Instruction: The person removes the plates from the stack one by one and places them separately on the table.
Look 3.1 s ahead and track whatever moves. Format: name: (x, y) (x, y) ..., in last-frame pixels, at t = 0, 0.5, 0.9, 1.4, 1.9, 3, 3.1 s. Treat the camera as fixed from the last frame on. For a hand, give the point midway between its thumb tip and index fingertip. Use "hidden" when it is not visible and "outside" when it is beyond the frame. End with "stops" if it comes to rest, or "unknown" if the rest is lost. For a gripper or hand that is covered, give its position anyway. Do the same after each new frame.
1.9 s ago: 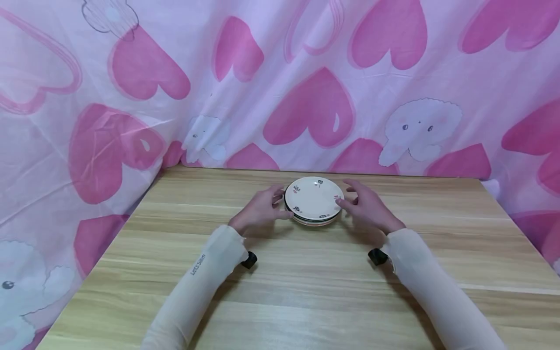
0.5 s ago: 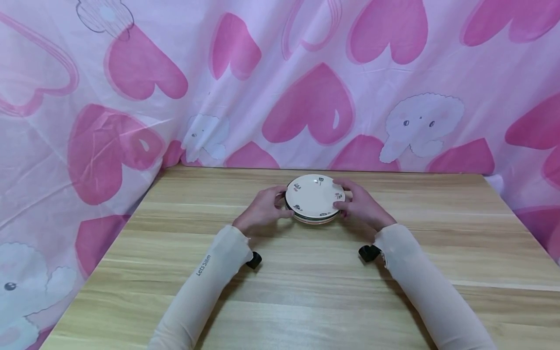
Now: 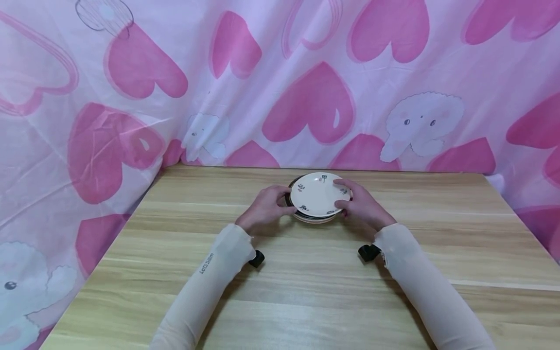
white plate with small prints: (320, 194) (323, 194) (328, 193) (332, 188) (336, 185) (342, 182) (342, 182)
right hand: (336, 192) (339, 194) (345, 191) (348, 189) (352, 184) (359, 181) (360, 181)

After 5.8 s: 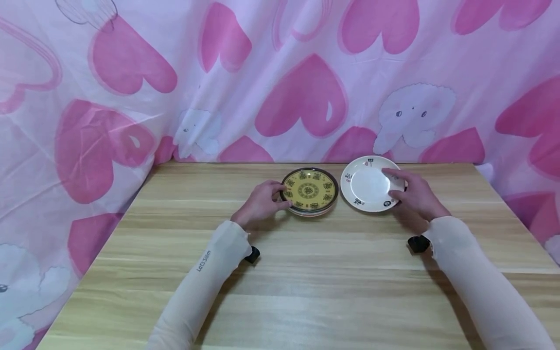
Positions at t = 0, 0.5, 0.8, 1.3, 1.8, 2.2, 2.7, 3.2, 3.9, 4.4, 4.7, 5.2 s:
right hand: (390, 181) (391, 183) (390, 183) (389, 185) (388, 187) (388, 189) (388, 189) (389, 185) (379, 177) (351, 175) (340, 176) (330, 183)

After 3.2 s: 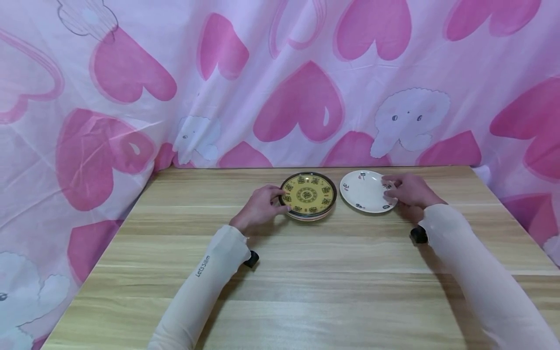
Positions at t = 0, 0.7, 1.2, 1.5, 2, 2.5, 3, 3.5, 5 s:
right hand: (387, 188) (376, 180) (349, 178) (338, 180) (328, 187) (328, 188) stops

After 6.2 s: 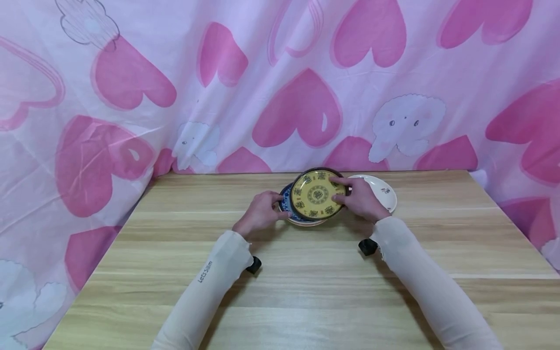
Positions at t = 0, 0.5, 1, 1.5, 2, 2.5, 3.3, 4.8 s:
yellow patterned plate: (318, 194) (318, 192) (320, 189) (324, 189) (327, 190) (334, 192) (353, 197) (371, 217)
right hand: (332, 188) (333, 186) (335, 183) (338, 181) (343, 182) (348, 185) (369, 189) (384, 207)

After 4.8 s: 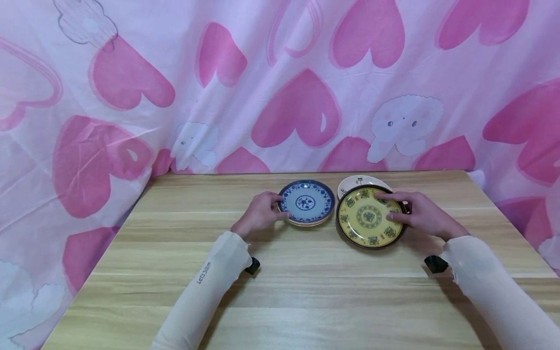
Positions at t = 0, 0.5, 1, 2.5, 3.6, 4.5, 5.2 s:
yellow patterned plate: (370, 217) (375, 225) (380, 237) (380, 249) stops
right hand: (383, 207) (386, 215) (388, 226) (389, 242) (392, 242) (351, 200) (328, 193)

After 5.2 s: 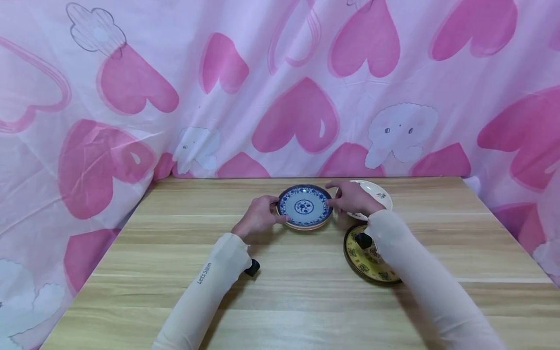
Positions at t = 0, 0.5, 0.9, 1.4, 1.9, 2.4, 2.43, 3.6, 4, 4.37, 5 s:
blue and white patterned plate: (304, 206) (305, 205) (305, 206) (305, 206) (309, 206) (312, 207) (312, 207) (317, 203) (317, 204) (316, 206) (315, 214)

